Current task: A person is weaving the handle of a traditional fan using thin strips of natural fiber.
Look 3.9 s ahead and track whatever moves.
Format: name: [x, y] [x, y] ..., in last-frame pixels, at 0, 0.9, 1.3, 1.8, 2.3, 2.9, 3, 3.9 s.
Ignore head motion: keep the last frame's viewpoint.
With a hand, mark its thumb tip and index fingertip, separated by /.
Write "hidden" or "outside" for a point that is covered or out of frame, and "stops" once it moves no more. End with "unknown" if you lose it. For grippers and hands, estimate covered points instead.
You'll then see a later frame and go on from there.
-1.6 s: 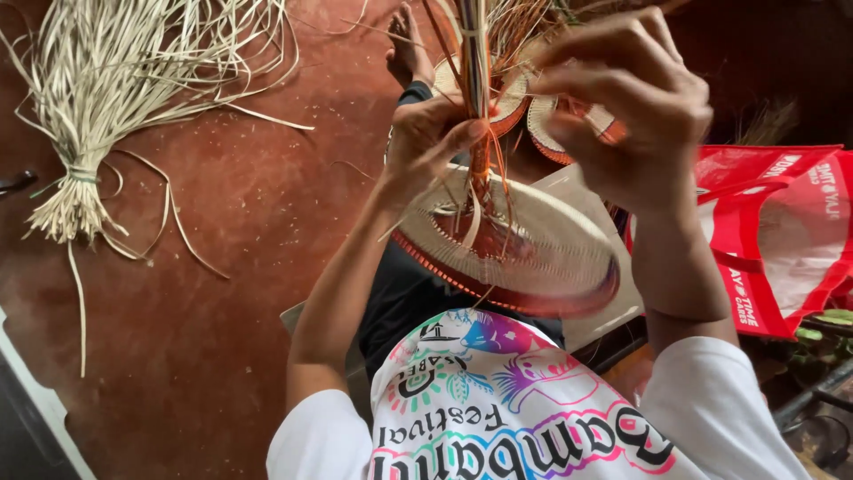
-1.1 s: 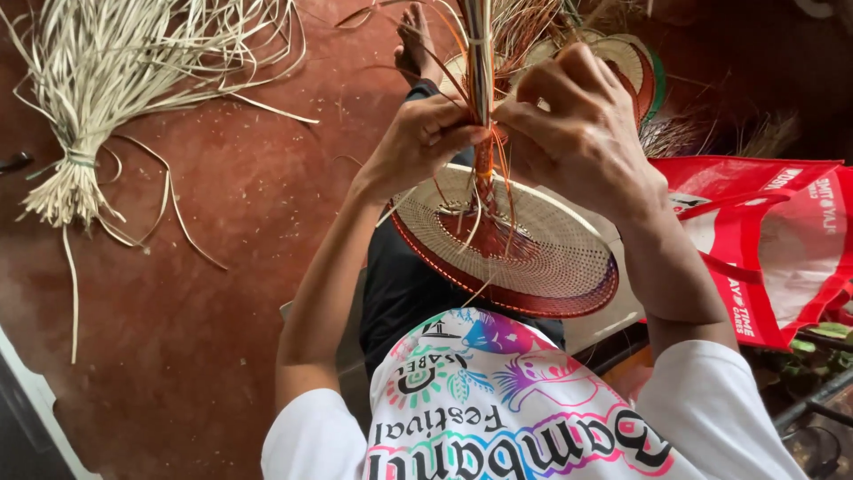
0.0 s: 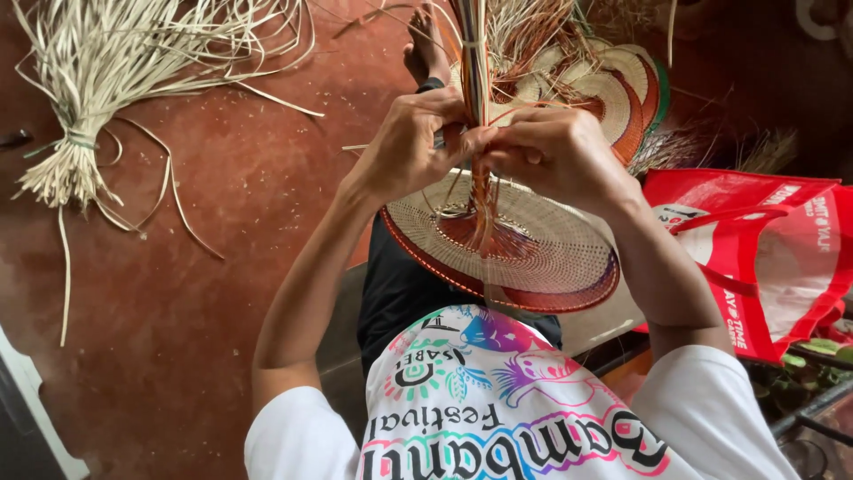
round woven fan with fiber handle: [488, 229] [477, 229] [457, 224] [456, 222] [452, 220] [449, 221] [449, 216] [469, 216]
left hand: [491, 140]/[490, 128] [466, 133]/[468, 133] [427, 148]/[430, 124] [425, 134]/[414, 135] [411, 119]/[392, 154] [422, 130]/[395, 132] [411, 122]/[385, 145] [445, 119]/[413, 44]
right hand: [487, 165]/[488, 153] [601, 96]/[560, 109] [423, 172]/[424, 163] [423, 155]/[424, 146] [426, 153]/[432, 150] [437, 118]/[429, 116] [448, 91]/[436, 100] [485, 83]/[481, 59]

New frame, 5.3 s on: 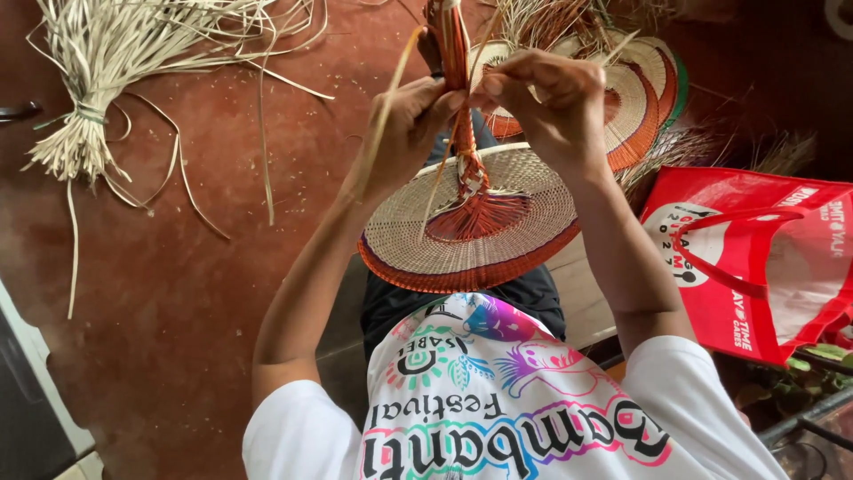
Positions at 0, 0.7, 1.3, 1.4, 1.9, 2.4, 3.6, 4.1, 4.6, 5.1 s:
round woven fan with fiber handle: [476, 208] [481, 214] [487, 220] [487, 221] [484, 219] [482, 218] [459, 209] [450, 215] [445, 210] [434, 175]
left hand: [463, 101]/[476, 92] [489, 133]/[484, 113] [486, 123]/[486, 137] [486, 127]/[493, 135] [481, 123]/[485, 129] [494, 127]/[463, 146] [444, 125]/[431, 112] [426, 120]/[419, 127] [423, 129]/[403, 130] [403, 88]/[405, 102]
right hand: [487, 84]/[484, 84] [499, 114]/[499, 118] [504, 105]/[503, 100] [505, 115]/[508, 106] [527, 128]/[517, 137] [498, 132]/[513, 140] [453, 125]/[472, 131] [427, 115]/[422, 81] [436, 123]/[443, 114] [554, 85]/[540, 15]

